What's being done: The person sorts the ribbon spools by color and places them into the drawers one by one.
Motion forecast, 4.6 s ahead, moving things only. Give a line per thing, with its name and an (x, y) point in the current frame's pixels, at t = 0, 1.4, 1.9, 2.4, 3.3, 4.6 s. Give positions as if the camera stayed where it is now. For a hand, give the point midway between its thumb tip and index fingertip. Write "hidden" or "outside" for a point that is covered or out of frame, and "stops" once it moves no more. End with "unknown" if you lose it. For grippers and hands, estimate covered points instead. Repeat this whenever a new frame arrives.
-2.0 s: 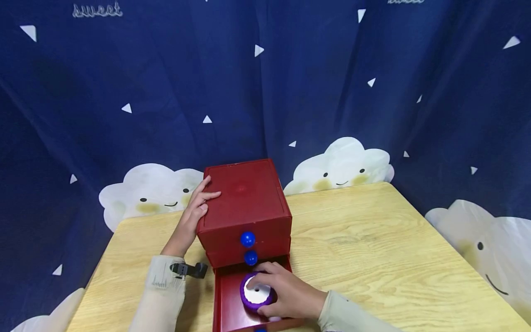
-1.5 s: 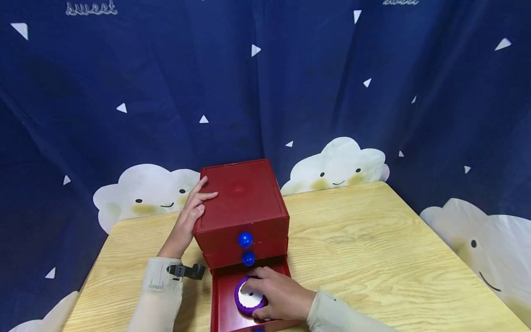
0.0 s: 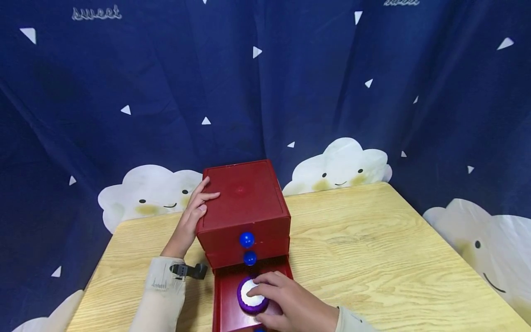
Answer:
purple ribbon spool with white center: (253, 295) (253, 295) (253, 295) (253, 295) (252, 284) hidden
red plastic drawer with blue knob: (255, 299) (255, 299) (255, 299) (254, 296) (253, 292) (252, 271)

